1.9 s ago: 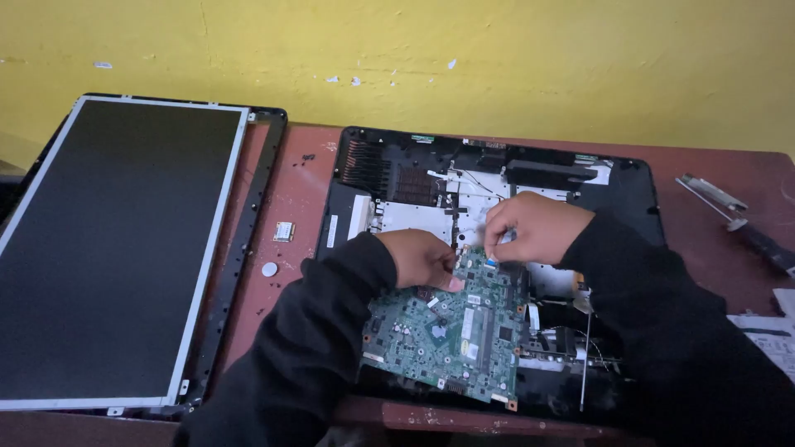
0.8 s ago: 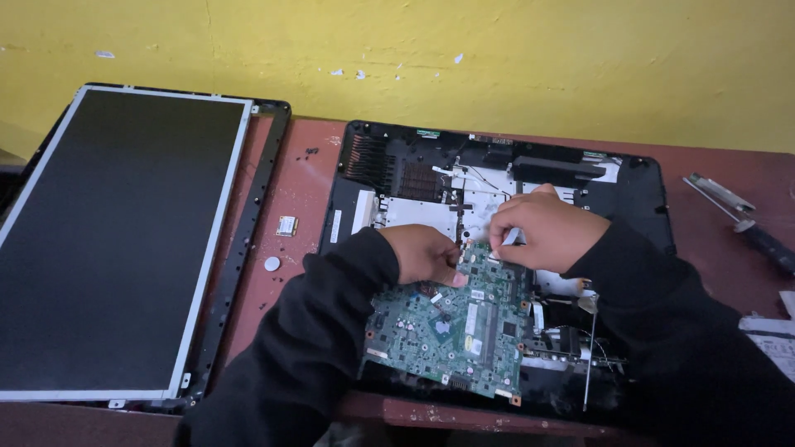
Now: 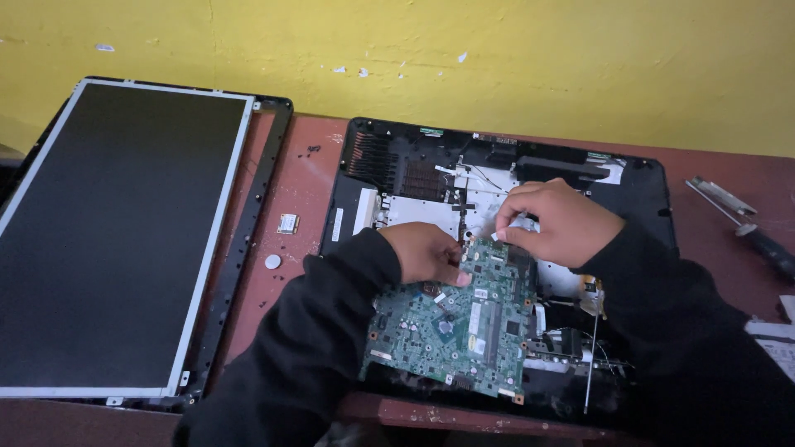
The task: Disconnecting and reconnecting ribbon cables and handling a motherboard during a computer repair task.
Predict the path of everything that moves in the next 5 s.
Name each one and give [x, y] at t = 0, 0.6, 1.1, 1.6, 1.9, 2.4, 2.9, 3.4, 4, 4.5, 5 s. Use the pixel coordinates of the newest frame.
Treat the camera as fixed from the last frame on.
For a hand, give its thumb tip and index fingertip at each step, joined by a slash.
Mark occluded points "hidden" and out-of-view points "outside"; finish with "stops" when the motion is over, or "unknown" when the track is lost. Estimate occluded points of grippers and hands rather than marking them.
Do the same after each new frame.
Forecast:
white ribbon cable: [517, 226] [512, 212] [503, 220] [501, 222] [502, 223] [509, 223] [504, 207] [497, 205] [497, 209] [499, 212] [503, 208]
left hand: [471, 281]/[456, 269] [437, 257]/[432, 247] [420, 290]/[420, 289] [425, 290]/[409, 291] [423, 291]/[407, 288] [466, 198]/[475, 204] [464, 202]/[474, 191] [472, 210]/[483, 199] [479, 213]/[483, 206] [478, 220]/[483, 209] [478, 215]/[482, 200]
right hand: [501, 234]/[504, 237] [502, 215]/[496, 222] [491, 225]/[488, 229] [487, 228]/[485, 228] [487, 227]/[487, 230] [490, 228]/[491, 229] [495, 206]/[492, 210] [494, 207]/[489, 207] [493, 213]/[489, 214] [494, 217]/[488, 217] [494, 202]/[490, 216]

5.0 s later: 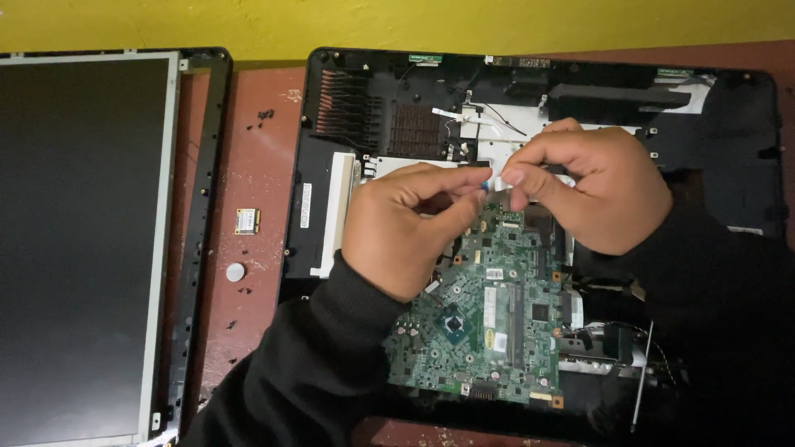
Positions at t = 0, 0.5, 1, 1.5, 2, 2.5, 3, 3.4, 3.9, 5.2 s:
white ribbon cable: [520, 181] [516, 185] [518, 185] [519, 183] [518, 183] [519, 185] [519, 180] [523, 171] [528, 167] [551, 195]
small blue cable tab: [486, 186] [484, 188] [487, 188] [489, 184] [488, 185] [490, 187] [501, 240] [510, 282] stops
left hand: [482, 197]/[488, 173] [483, 199]/[487, 174] [485, 197]/[490, 180] [483, 194]/[488, 175] [483, 193]/[489, 176] [484, 197]/[491, 178] [473, 193]/[481, 183] [476, 210]/[486, 205] [496, 266]/[509, 256] [509, 255]/[479, 217]
right hand: [506, 173]/[502, 191] [495, 185]/[505, 200] [498, 182]/[503, 196] [499, 179]/[505, 195] [496, 177]/[506, 194] [494, 180]/[504, 200] [503, 172]/[507, 193] [507, 165]/[512, 189] [510, 164]/[512, 184] [529, 207]/[522, 212]

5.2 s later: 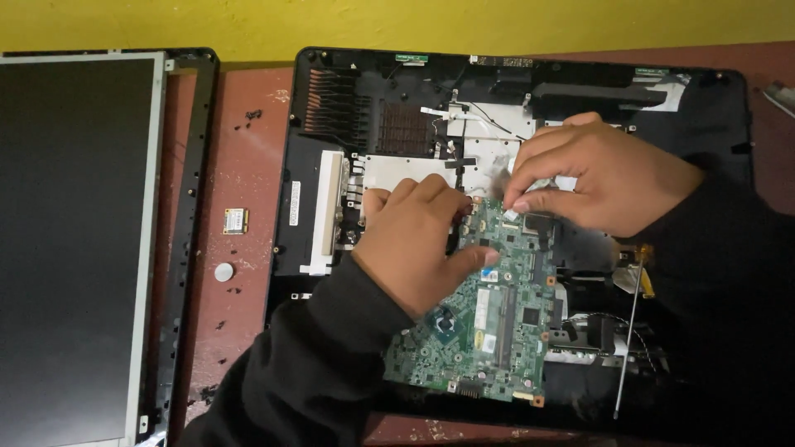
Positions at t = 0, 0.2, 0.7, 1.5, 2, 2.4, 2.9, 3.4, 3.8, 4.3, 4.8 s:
green motherboard: [460, 310] [461, 312] [463, 319] [465, 320] [467, 319] [467, 319] [469, 318] [470, 323] stops
left hand: [498, 253]/[468, 217] [499, 258]/[468, 224] [503, 266]/[479, 219] [504, 269]/[483, 218] [507, 269]/[485, 217] [505, 269]/[481, 218] [509, 266]/[488, 201] [511, 271]/[489, 220] stops
right hand: [516, 207]/[509, 212] [521, 209]/[511, 222] [519, 223]/[497, 213] [530, 222]/[497, 206] [529, 217]/[493, 201] [532, 212]/[495, 198] [531, 215]/[506, 203] [531, 223]/[494, 203] [527, 231]/[499, 211] [529, 224]/[493, 191] [527, 223]/[500, 210]

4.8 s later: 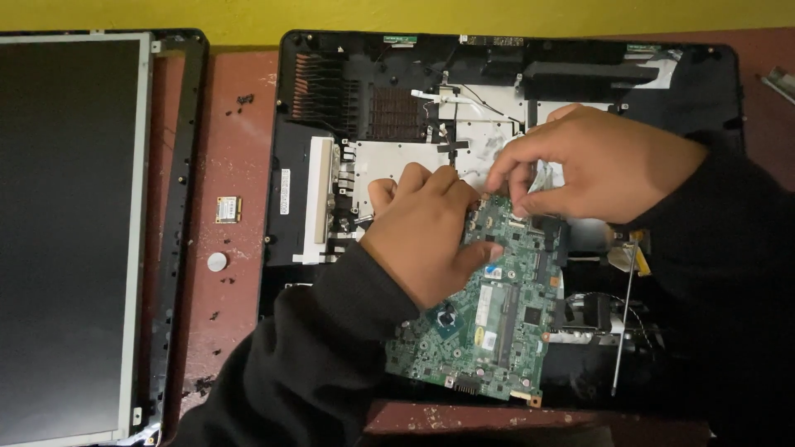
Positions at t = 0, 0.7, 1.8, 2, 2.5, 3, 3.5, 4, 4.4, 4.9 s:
left hand: [501, 250]/[473, 205] [497, 249]/[462, 218] [487, 244]/[464, 209] stops
right hand: [516, 206]/[489, 195] [524, 195]/[526, 208] [510, 204]/[515, 212] [516, 207]/[512, 210] [514, 206]/[507, 207] [509, 213]/[511, 213] [503, 214]/[508, 215] [503, 212]/[500, 210] [507, 218]/[510, 212] [514, 222]/[514, 216]

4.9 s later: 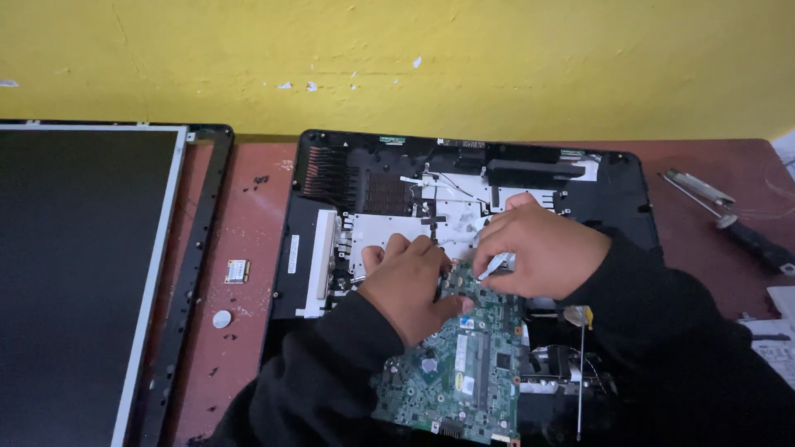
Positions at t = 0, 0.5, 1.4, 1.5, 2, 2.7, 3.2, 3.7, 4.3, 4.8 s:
white ribbon cable: [497, 262] [496, 255] [492, 226] [493, 225] [503, 234] [504, 241] [502, 254] [501, 254] stops
right hand: [485, 285]/[484, 280] [483, 280]/[480, 272] [488, 264]/[464, 212] [486, 262]/[471, 224] [500, 258]/[490, 253] [504, 250]/[493, 248] [486, 272]/[485, 271] [484, 271]/[482, 273] [482, 274]/[482, 277] [487, 276]/[487, 278]

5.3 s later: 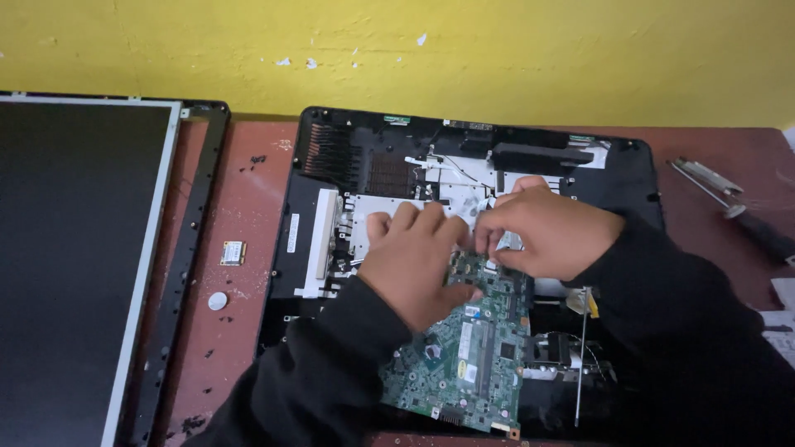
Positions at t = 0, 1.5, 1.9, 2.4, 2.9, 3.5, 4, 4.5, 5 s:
white ribbon cable: [507, 242] [499, 241] [494, 244] [496, 229] stops
left hand: [472, 294]/[459, 246] [486, 305]/[484, 281] [483, 306]/[476, 287] [477, 304]/[481, 257] [452, 256]/[429, 186] [340, 424]/[293, 346] [330, 429]/[294, 375] [322, 422]/[293, 378] [331, 415]/[299, 374]
right hand: [493, 262]/[486, 257] [491, 262]/[477, 252] [488, 263]/[468, 250] [496, 237]/[469, 235] [520, 206]/[510, 196] outside/[555, 403] [549, 445]/[554, 407] outside/[574, 417] [612, 385]/[605, 361]

